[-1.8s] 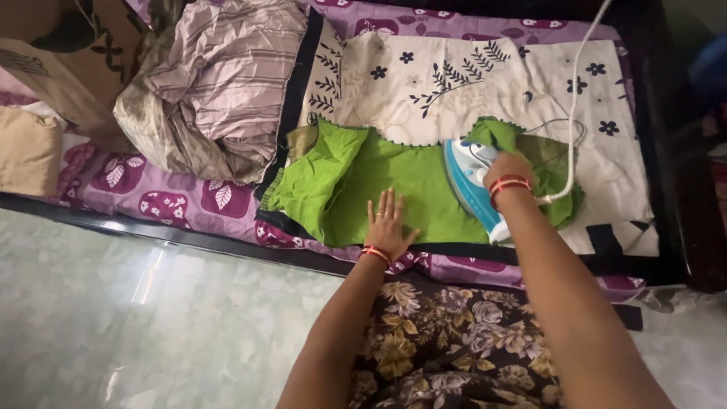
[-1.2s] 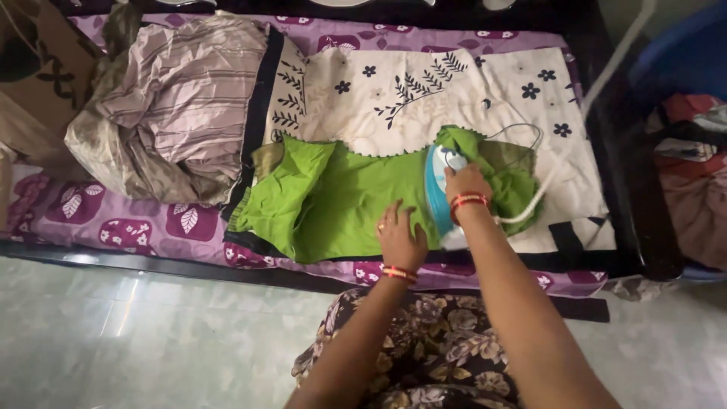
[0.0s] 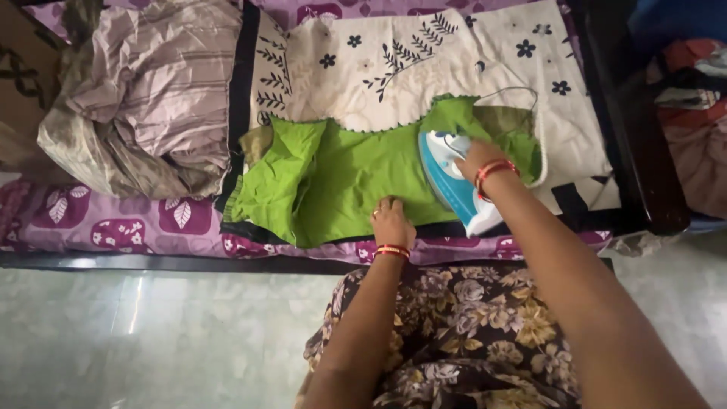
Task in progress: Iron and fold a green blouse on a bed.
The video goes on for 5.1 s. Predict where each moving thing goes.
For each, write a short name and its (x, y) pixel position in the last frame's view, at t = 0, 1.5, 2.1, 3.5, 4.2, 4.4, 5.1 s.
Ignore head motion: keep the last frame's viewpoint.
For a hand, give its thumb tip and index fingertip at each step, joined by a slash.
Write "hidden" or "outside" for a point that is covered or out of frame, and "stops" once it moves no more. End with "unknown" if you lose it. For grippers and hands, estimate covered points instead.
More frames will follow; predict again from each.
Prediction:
blue and white steam iron: (457, 177) (445, 159) (477, 186) (476, 213) (446, 235) (408, 243) (445, 233)
green blouse: (381, 176) (392, 181) (396, 178) (395, 177) (400, 181) stops
left hand: (406, 219)/(401, 203) (506, 215)/(501, 215) (517, 247)/(517, 235) (333, 233)/(302, 236) (302, 252)/(297, 257) (303, 251)/(295, 259) (303, 242)/(271, 255)
right hand: (455, 162)/(472, 152) (453, 152)/(448, 135) (490, 177)/(475, 161) (490, 196)/(483, 177) (468, 215)/(459, 196) (429, 222)/(415, 204) (467, 207)/(459, 194)

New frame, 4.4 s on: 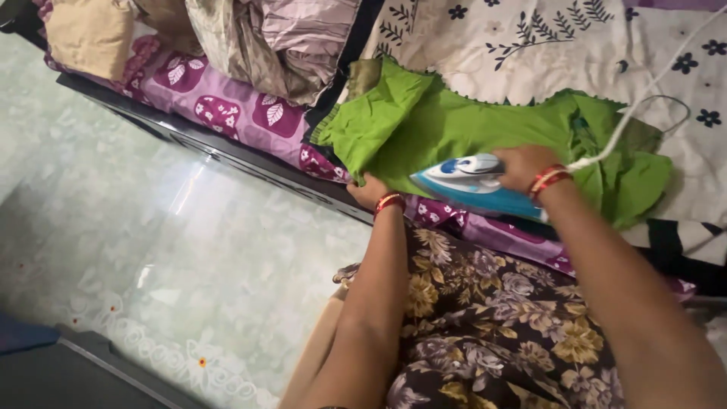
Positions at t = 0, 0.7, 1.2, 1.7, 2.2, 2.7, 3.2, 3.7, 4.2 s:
blue and white steam iron: (477, 184) (518, 185) (509, 148) (501, 111) (535, 145) outside (655, 12) (647, 17) (647, 17)
left hand: (364, 172)/(353, 177) (373, 156)/(341, 158) (470, 188)/(429, 145) (467, 190)/(432, 138) (480, 165)/(452, 131) (521, 166)/(526, 138) (520, 161)/(527, 136) (524, 163)/(533, 140) (516, 168)/(521, 150)
right hand: (499, 179)/(491, 159) (544, 178)/(539, 165) (531, 145)/(529, 132) (515, 112)/(520, 101) (551, 146)/(553, 126) (696, 30)/outside (638, 63)/(662, 60) (649, 102)/(671, 95) (665, 144)/(689, 138)

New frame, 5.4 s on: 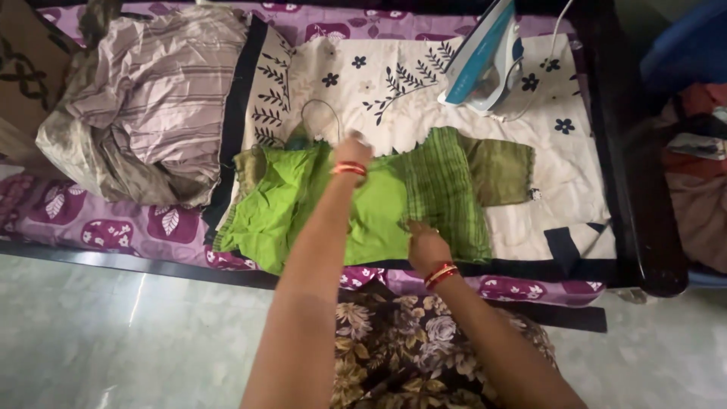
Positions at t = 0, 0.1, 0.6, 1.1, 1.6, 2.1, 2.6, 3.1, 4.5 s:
blue and white steam iron: (485, 62) (485, 62) (485, 62) (485, 62) (485, 62) (485, 62) (485, 62) (494, 58) (451, 247)
left hand: (364, 144)/(358, 147) (408, 170)/(390, 172) (392, 158)/(393, 154) (402, 185)/(388, 163) (447, 249)/(434, 209) (464, 240)/(460, 207) (474, 252)/(464, 209) (475, 250)/(465, 207) (382, 235)/(371, 217)
right hand: (410, 238)/(408, 222) (415, 236)/(410, 221) (383, 248)/(386, 241) (427, 242)/(425, 234) (465, 270)/(471, 257) (468, 262)/(472, 249) (484, 174)/(491, 177) (504, 88)/(527, 80) (464, 235)/(470, 217)

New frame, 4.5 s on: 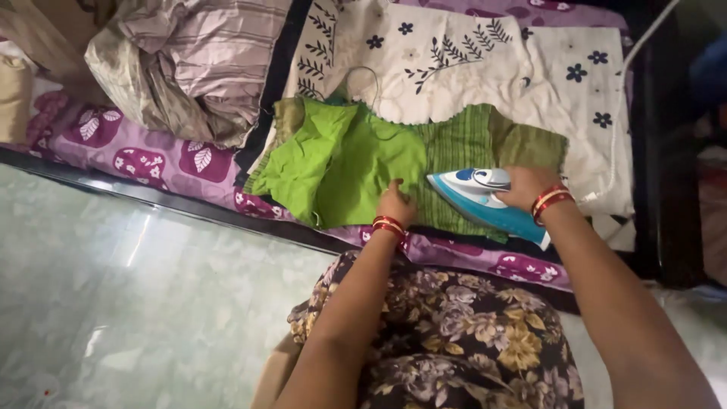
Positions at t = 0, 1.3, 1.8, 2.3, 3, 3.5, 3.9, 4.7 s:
blue and white steam iron: (488, 201) (466, 195) (465, 196) (451, 208) (431, 211) (433, 191) (499, 173) (465, 148)
green blouse: (403, 168) (400, 157) (399, 154) (402, 155) (404, 154) (404, 154) (404, 154) (401, 147)
left hand: (410, 195)/(401, 178) (426, 206)/(413, 199) (418, 211)/(412, 216) (408, 226)/(406, 228) (363, 186)/(364, 187) (352, 186)/(347, 181) (410, 157)/(408, 152) (417, 110)/(416, 99)
right hand: (496, 196)/(503, 182) (482, 188)/(479, 174) (482, 187)/(483, 176) (468, 198)/(471, 187) (446, 204)/(449, 195) (447, 180)/(456, 169) (498, 161)/(512, 171) (465, 129)/(486, 138)

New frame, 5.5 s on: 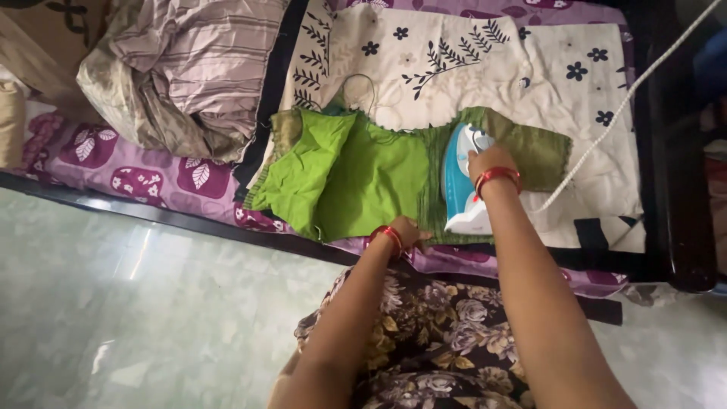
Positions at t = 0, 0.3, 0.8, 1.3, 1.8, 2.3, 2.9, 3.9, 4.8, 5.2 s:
blue and white steam iron: (467, 177) (463, 176) (441, 174) (472, 197) (471, 136) (471, 150) (486, 194) (454, 215) (458, 209) (490, 197)
green blouse: (403, 176) (403, 176) (403, 176) (403, 176) (403, 176) (403, 176) (403, 176) (407, 166) (422, 167) (426, 175)
left hand: (433, 235)/(423, 244) (420, 220)/(406, 227) (420, 216)/(411, 191) (433, 210)/(433, 177) (446, 217)/(437, 184) (419, 197)/(415, 171) (427, 207)/(427, 185) (298, 209)/(294, 211) (378, 221)/(381, 210) (421, 223)/(427, 214)
right hand: (469, 152)/(486, 156) (461, 154)/(479, 155) (437, 151)/(457, 146) (467, 175)/(489, 171) (477, 109)/(498, 111) (473, 127)/(493, 127) (483, 171)/(507, 161) (449, 202)/(466, 188) (453, 195)/(470, 184) (488, 187)/(512, 179)

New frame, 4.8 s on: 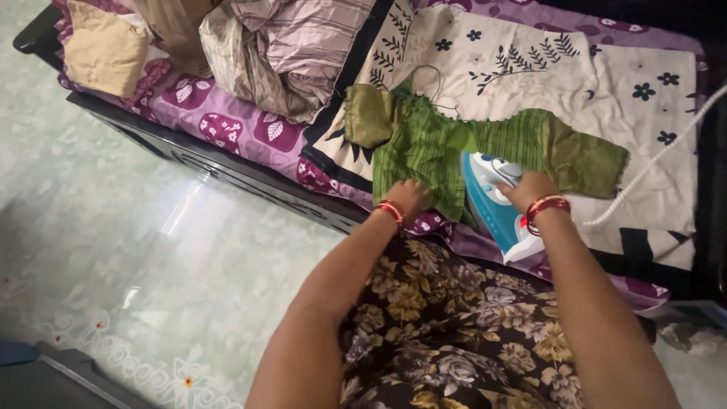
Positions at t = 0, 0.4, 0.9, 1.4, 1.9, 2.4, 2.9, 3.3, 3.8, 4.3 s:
blue and white steam iron: (499, 202) (533, 193) (525, 188) (454, 182) (444, 180) (440, 188) (438, 179) (444, 154) (448, 163) (435, 144)
green blouse: (471, 157) (473, 166) (474, 164) (473, 163) (481, 160) (484, 168) (482, 175) (488, 181) (489, 165) (482, 157)
left hand: (419, 203)/(423, 195) (460, 212)/(467, 205) (451, 208)/(449, 202) (392, 207)/(394, 199) (393, 166)/(390, 165) (427, 108)/(427, 103) (403, 112)/(406, 108) (433, 94)/(430, 92) (533, 24)/(532, 28) (451, 45)/(453, 39)
right hand: (497, 187)/(515, 181) (533, 181)/(558, 180) (527, 178)/(555, 174) (453, 174)/(474, 164) (440, 167)/(454, 160) (438, 172)/(452, 169) (439, 165)/(457, 167) (445, 142)/(459, 142) (444, 139)/(462, 143) (433, 121)/(451, 121)

